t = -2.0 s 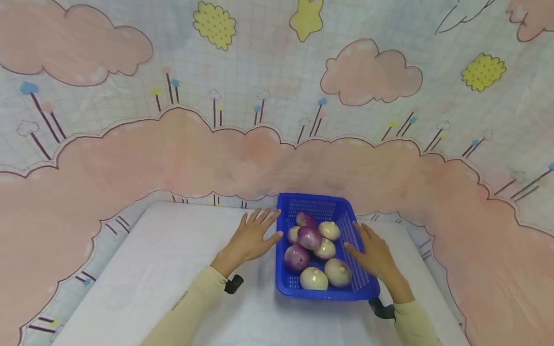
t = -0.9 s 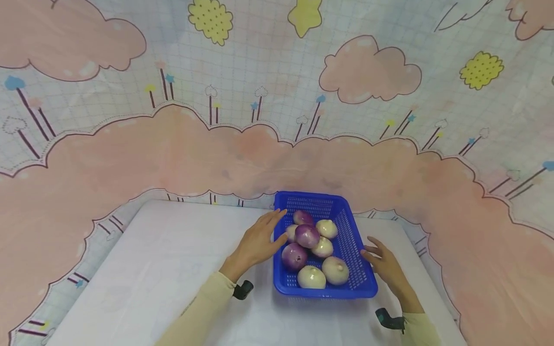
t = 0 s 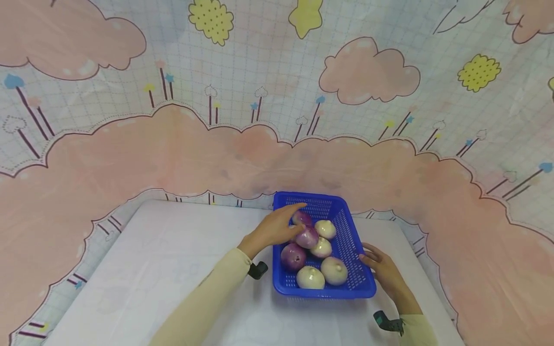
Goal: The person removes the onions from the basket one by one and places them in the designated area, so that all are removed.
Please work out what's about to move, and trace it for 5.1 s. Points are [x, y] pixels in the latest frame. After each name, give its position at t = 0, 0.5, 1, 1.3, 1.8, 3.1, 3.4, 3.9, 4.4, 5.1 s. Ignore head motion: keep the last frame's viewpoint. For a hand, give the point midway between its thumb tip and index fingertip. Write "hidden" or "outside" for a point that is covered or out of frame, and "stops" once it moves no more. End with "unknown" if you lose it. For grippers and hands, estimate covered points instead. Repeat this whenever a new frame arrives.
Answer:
purple onion: [306, 236] [306, 236] [309, 237] [311, 236] [310, 233] [272, 213] [259, 211] [249, 215] stops
left hand: [299, 215] [305, 218] [307, 230] [306, 236] [306, 232] [269, 210] [257, 209] [244, 213] [240, 214] [240, 216]

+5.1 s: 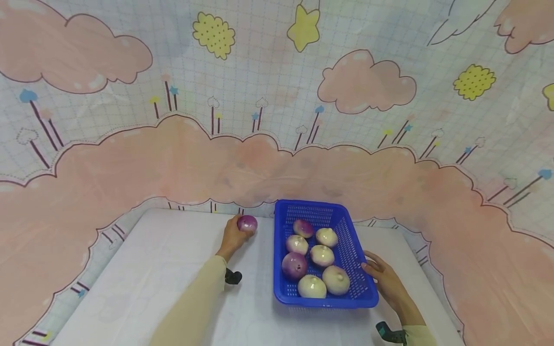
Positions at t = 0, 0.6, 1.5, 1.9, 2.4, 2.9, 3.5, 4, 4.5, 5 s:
left hand: [241, 223] [237, 223] [246, 217] [261, 217] [281, 223] [300, 242] [316, 259] [314, 271] [311, 279] [311, 284]

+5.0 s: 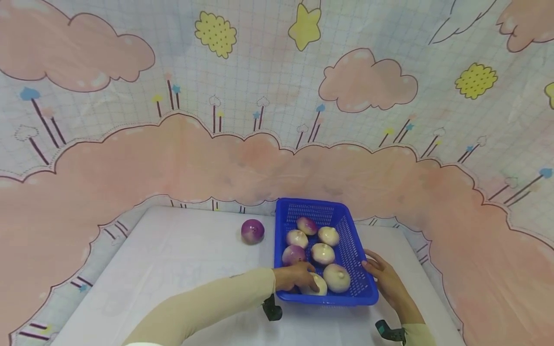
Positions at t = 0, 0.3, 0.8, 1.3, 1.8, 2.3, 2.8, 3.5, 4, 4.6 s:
white onion: [314, 284] [316, 285] [318, 282] [315, 272] [314, 264] [305, 254] [284, 243] [258, 242] [250, 244] [249, 248]
left hand: [310, 282] [313, 283] [314, 277] [312, 266] [311, 258] [301, 248] [278, 237] [252, 237] [246, 239] [245, 244]

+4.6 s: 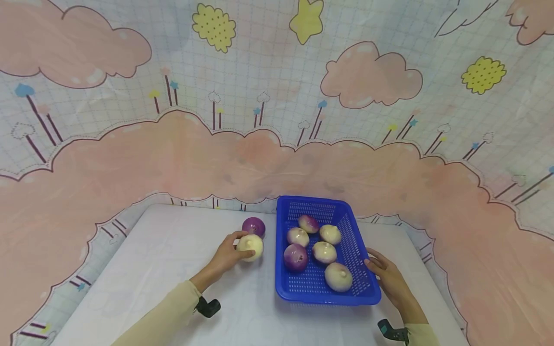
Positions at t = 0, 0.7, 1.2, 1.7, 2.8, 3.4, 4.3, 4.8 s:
left hand: [246, 243] [245, 248] [243, 246] [236, 237] [263, 226] [295, 223] [324, 245] [327, 252]

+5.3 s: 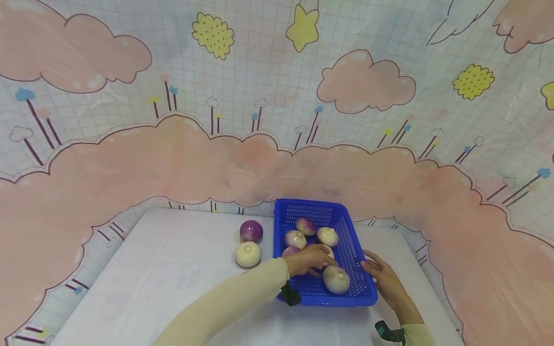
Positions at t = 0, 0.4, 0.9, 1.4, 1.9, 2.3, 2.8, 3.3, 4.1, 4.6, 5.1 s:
pale pink-tinged onion: [336, 280] [334, 280] [338, 286] [338, 285] [339, 282] [339, 275] [335, 266] [327, 259] [303, 244] [284, 232] [260, 218]
left hand: [328, 260] [331, 264] [334, 281] [333, 282] [333, 276] [333, 269] [327, 259] [319, 251] [293, 237] [273, 226] [250, 214]

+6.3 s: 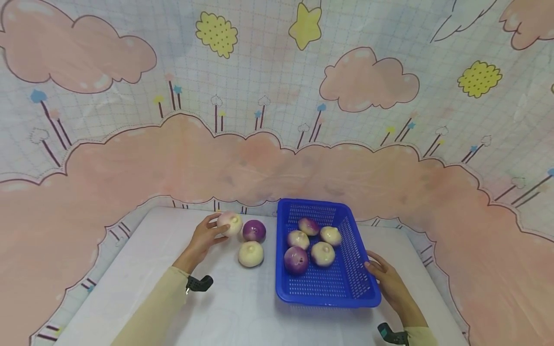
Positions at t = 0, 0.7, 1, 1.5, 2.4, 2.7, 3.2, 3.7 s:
left hand: [219, 220] [219, 226] [219, 226] [218, 228] [200, 220] [203, 215] [215, 211] [234, 210]

